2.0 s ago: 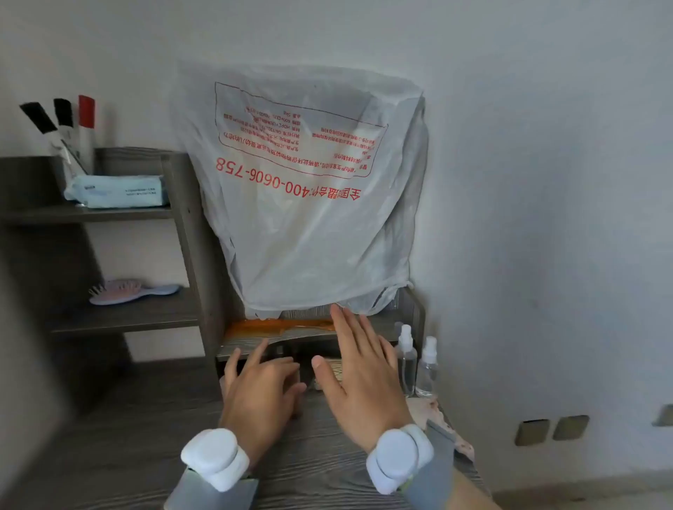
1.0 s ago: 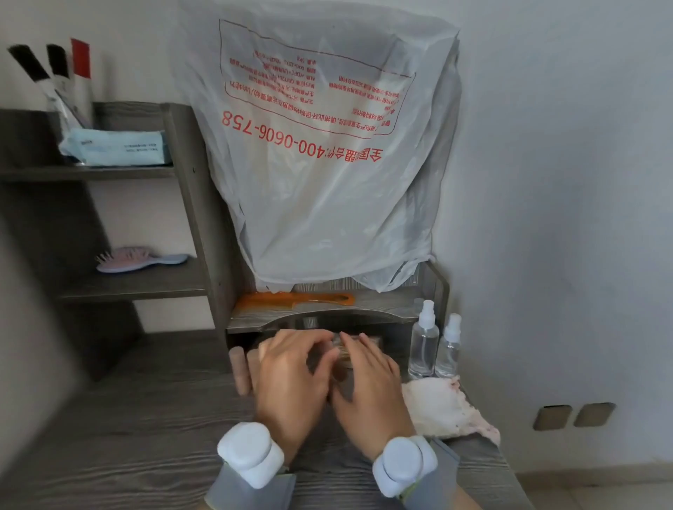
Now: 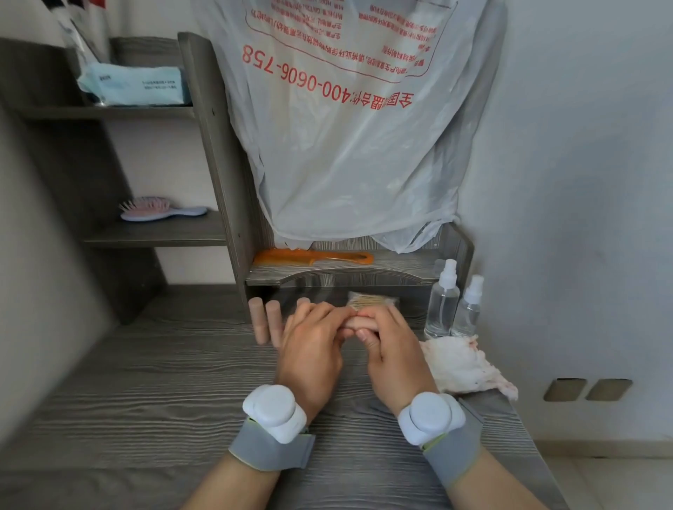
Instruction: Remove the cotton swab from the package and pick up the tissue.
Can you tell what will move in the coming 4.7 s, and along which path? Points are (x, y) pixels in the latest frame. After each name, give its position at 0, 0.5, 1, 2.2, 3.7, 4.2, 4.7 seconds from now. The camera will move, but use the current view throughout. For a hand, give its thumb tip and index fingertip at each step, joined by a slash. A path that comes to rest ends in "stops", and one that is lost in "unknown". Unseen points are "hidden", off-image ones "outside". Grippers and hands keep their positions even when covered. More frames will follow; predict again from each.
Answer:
pink lipstick tube with metal sleeve: (364, 323) (363, 322) (352, 329) (384, 307) (386, 307) (368, 310) (365, 315)
pink lipstick cap: (348, 322) (347, 320) (336, 328) hidden hidden hidden hidden
stained white tissue: (463, 365) (463, 365) (463, 365) (463, 365) (463, 365) (463, 365) (439, 363)
left hand: (344, 329)/(354, 312) (340, 324)/(355, 312) (333, 333)/(343, 332) (359, 317)/(351, 314) (383, 334)/(383, 300) (372, 322)/(368, 303) (371, 326)/(368, 310)
right hand: (360, 326)/(353, 318) (361, 326)/(353, 316) (352, 336)/(341, 321) (380, 317)/(384, 304) (373, 315)/(383, 309) (424, 320)/(422, 307) (408, 382)/(431, 352)

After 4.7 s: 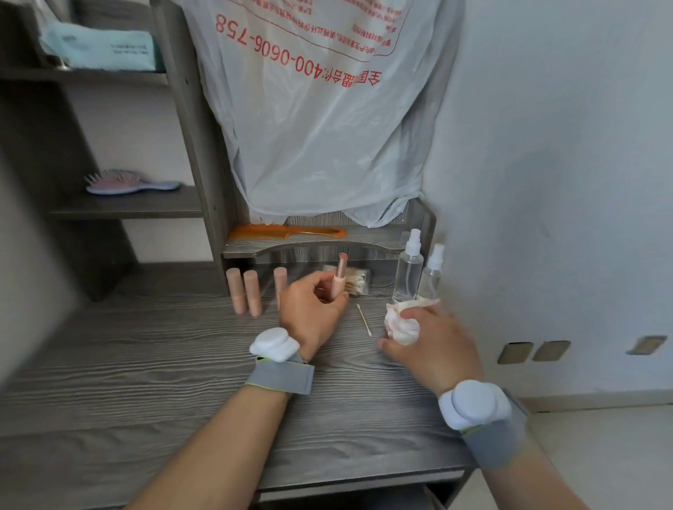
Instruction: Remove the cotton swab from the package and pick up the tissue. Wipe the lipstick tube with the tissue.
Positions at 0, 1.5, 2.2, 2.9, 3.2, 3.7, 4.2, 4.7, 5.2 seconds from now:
pink lipstick tube with metal sleeve: (339, 281) (330, 265) (336, 273) (333, 276) (337, 273) (333, 269) (330, 276) (333, 281) (339, 271)
stained white tissue: (405, 321) (349, 274) (350, 276) (342, 277) (348, 277) (360, 271) (342, 283) (340, 280) (349, 285)
left hand: (345, 291)/(342, 276) (336, 272)/(332, 261) (340, 282)/(332, 264) (339, 284)/(334, 265) (339, 283)/(339, 266) (335, 278)/(333, 263) (333, 284)/(333, 267) (335, 287)/(334, 274) (339, 277)/(338, 270)
right hand: (378, 338)/(399, 313) (347, 259)/(337, 253) (351, 266)/(349, 259) (339, 266)/(341, 261) (345, 260)/(348, 257) (370, 244)/(374, 241) (339, 273)/(336, 266) (341, 269)/(343, 261) (351, 269)/(349, 264)

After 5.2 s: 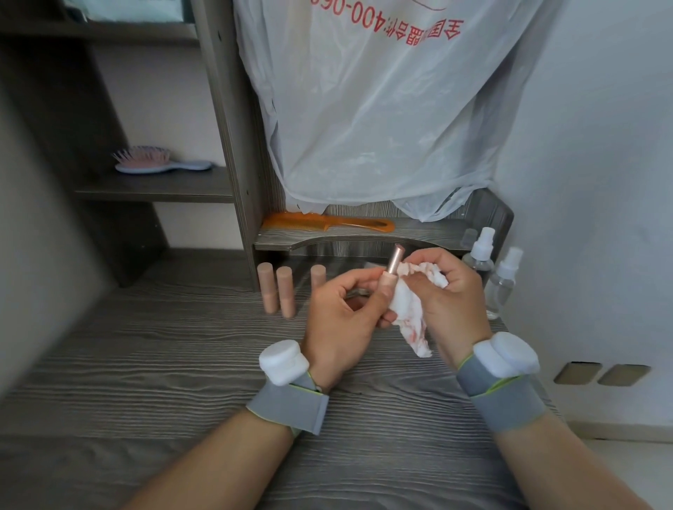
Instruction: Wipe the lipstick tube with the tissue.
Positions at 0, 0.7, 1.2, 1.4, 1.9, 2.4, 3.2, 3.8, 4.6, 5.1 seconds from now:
pink lipstick tube with metal sleeve: (389, 276) (383, 279) (377, 273) (373, 275) (375, 272) (376, 275) (383, 278) (377, 270) (380, 271) (374, 271)
stained white tissue: (412, 303) (405, 288) (402, 299) (399, 301) (402, 296) (401, 299) (402, 306) (395, 303) (401, 294) (400, 284)
left hand: (389, 283)/(387, 273) (377, 287)/(390, 279) (370, 281)/(383, 271) (380, 286)/(375, 271) (377, 283)/(373, 270) (380, 284)/(376, 270) (388, 288)/(382, 278) (369, 279)/(377, 265) (380, 277)/(378, 265) (378, 276)/(374, 266)
right hand: (403, 273)/(403, 268) (395, 274)/(401, 255) (393, 275)/(399, 263) (385, 279)/(393, 266) (389, 275)/(391, 262) (386, 276)/(392, 261) (393, 269)/(393, 262) (390, 274)/(379, 265) (392, 278)/(400, 263) (415, 258)/(392, 259)

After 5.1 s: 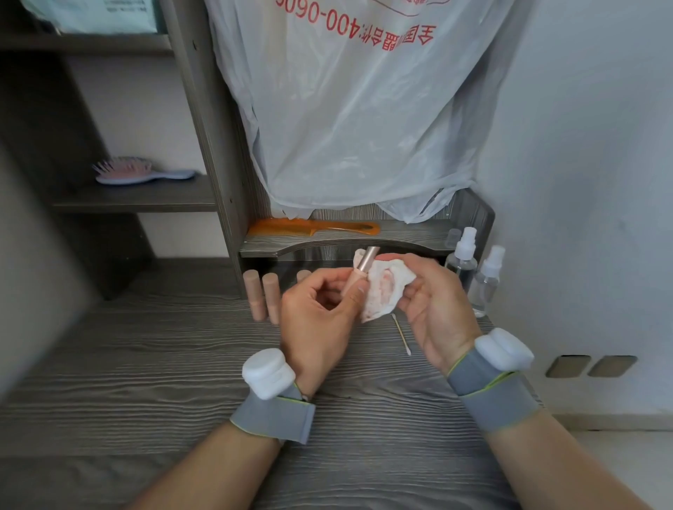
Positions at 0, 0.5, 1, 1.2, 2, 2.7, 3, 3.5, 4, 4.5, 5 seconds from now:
pink lipstick tube with metal sleeve: (359, 274) (358, 284) (363, 288) (367, 283) (369, 285) (368, 290) (370, 285) (370, 284) (365, 290) (368, 286) (368, 285)
stained white tissue: (385, 287) (371, 286) (373, 281) (374, 277) stops
left hand: (363, 279)/(359, 270) (374, 297)/(362, 278) (373, 297)/(363, 275) (375, 292)/(364, 275) (370, 292)/(368, 280) (380, 300)/(370, 275) (365, 287)/(375, 278) (375, 287)/(371, 274) (375, 293)/(370, 274) (368, 290)/(372, 282) (367, 288)/(377, 285)
right hand: (399, 260)/(377, 262) (373, 275)/(363, 265) (375, 270)/(366, 264) (381, 270)/(370, 263) (383, 269)/(372, 265) (385, 269)/(374, 263) (386, 267)/(377, 266) (387, 267)/(378, 261) (382, 270)/(375, 263) stops

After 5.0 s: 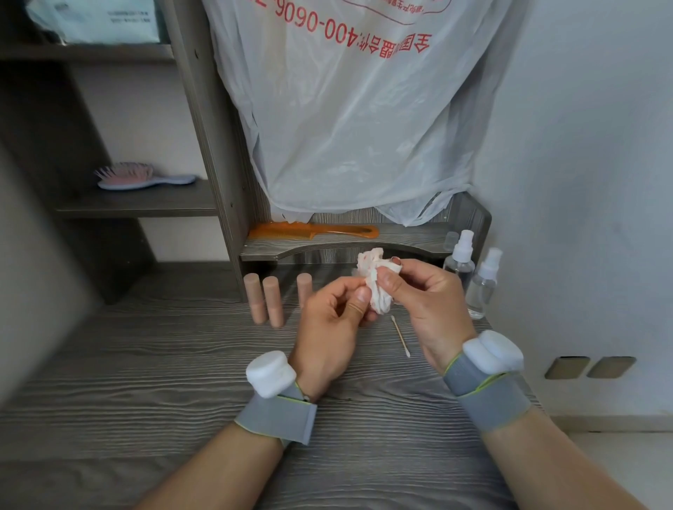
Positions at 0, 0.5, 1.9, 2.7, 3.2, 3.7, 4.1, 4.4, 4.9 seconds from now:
pink lipstick tube with metal sleeve: (367, 287) (358, 285) (354, 283) (356, 285) (354, 286) (353, 289) (362, 297) (352, 283) (344, 276)
stained white tissue: (376, 277) (376, 273) (379, 291) (380, 290) (380, 290) (383, 296) (379, 307) (383, 280) (376, 294)
left hand: (366, 291)/(376, 288) (369, 293)/(363, 275) (345, 279)/(360, 278) (363, 292)/(364, 271) (358, 293)/(364, 271) (361, 285)/(365, 281) (355, 286)/(363, 300) (352, 275)/(359, 275) (342, 277)/(349, 266)
right hand: (379, 273)/(375, 265) (387, 268)/(376, 257) (386, 270)/(374, 269) (387, 273)/(380, 255) (386, 277)/(385, 250) (383, 282)/(387, 243) (377, 289)/(379, 249) (397, 266)/(394, 242) (389, 281)/(381, 254)

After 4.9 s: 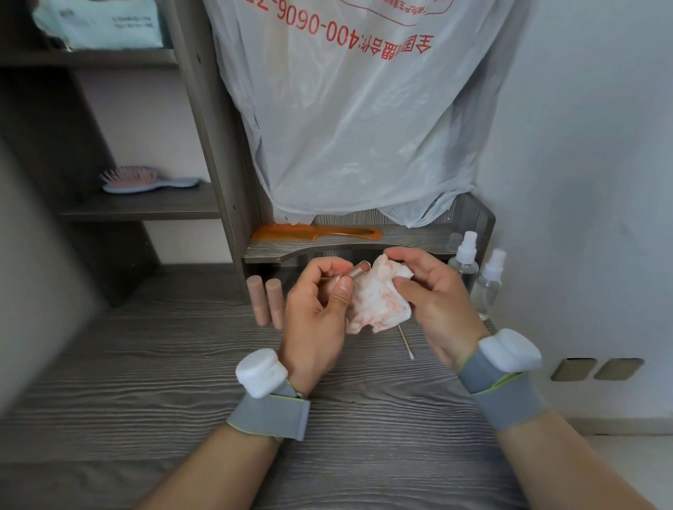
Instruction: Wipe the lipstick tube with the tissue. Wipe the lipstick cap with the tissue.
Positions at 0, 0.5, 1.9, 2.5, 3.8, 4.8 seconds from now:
pink lipstick tube with metal sleeve: (347, 278) (346, 275) (366, 280) (294, 320) (287, 317) (287, 317)
pink lipstick cap: hidden hidden hidden (340, 323) hidden (364, 235)
stained white tissue: (379, 297) (374, 311) (390, 297) (386, 303) (391, 306) (389, 285)
left hand: (345, 279)/(352, 268) (347, 277)/(346, 266) (364, 290)/(362, 266) (310, 334)/(300, 322) (339, 324)/(344, 309) (372, 246)/(368, 239)
right hand: (392, 282)/(383, 256) (376, 298)/(375, 287) (390, 270)/(380, 262) (395, 272)/(387, 261) (411, 271)/(390, 268) (379, 259)/(380, 254)

